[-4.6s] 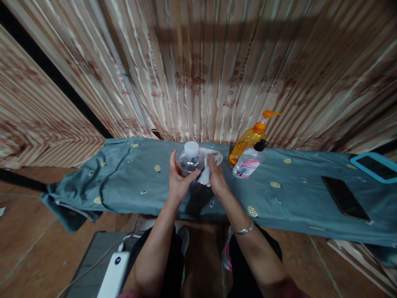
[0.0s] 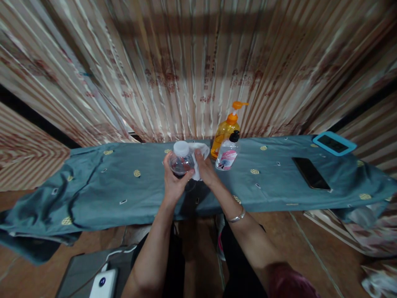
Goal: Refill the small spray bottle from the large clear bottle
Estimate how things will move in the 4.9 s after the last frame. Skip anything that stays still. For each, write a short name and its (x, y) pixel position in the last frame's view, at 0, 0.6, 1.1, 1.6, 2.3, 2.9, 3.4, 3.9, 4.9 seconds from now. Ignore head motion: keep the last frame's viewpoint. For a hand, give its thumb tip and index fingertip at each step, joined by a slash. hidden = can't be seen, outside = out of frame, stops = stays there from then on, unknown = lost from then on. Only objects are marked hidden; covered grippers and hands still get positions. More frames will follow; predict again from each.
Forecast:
large clear plastic bottle with white cap: (183, 165) (167, 165) (142, 161) (133, 155) (132, 155) (131, 156) (134, 155) (134, 155) hidden
white wiping cloth: hidden (193, 173) (192, 172) (202, 162) (172, 177) (229, 180) (185, 194) (167, 188) (206, 171)
left hand: (195, 171)/(173, 153) (167, 162)/(152, 152) (149, 158)/(125, 151) (146, 155)/(118, 147) stops

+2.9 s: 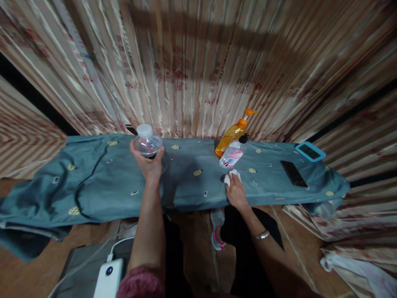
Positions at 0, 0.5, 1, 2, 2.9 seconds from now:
white wiping cloth: (231, 176) (192, 188) (175, 181) (210, 168) (197, 190)
right hand: (227, 184)/(228, 175) (184, 201)/(183, 185) (175, 191)/(170, 179) (207, 173)/(208, 164) (201, 202)/(192, 188)

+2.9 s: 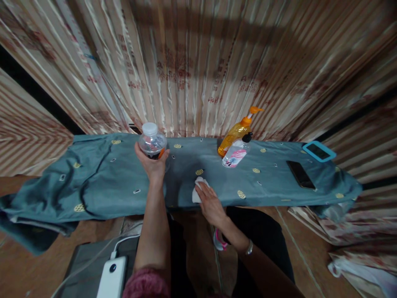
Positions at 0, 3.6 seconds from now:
white wiping cloth: (199, 190) (214, 170)
right hand: (203, 201)/(194, 187) (211, 181)/(213, 171)

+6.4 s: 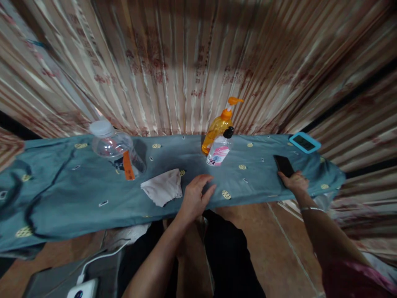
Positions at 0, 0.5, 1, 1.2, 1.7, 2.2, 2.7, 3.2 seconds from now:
black smartphone: (285, 170) (253, 209) (163, 181) (138, 181) (160, 179) (168, 182) (173, 185) (175, 192)
left hand: (214, 185)/(215, 180) (217, 183)/(217, 179) (173, 164)/(185, 161) (151, 162)/(170, 159) (159, 167)/(176, 174) (156, 167)/(174, 171) (156, 166)/(173, 169) unknown
right hand: (278, 171)/(295, 174) (263, 212)/(253, 208) (180, 184)/(194, 161) (173, 179)/(185, 160) (178, 192)/(178, 191) (182, 197)/(179, 190) (177, 196)/(178, 190) (179, 195)/(178, 189)

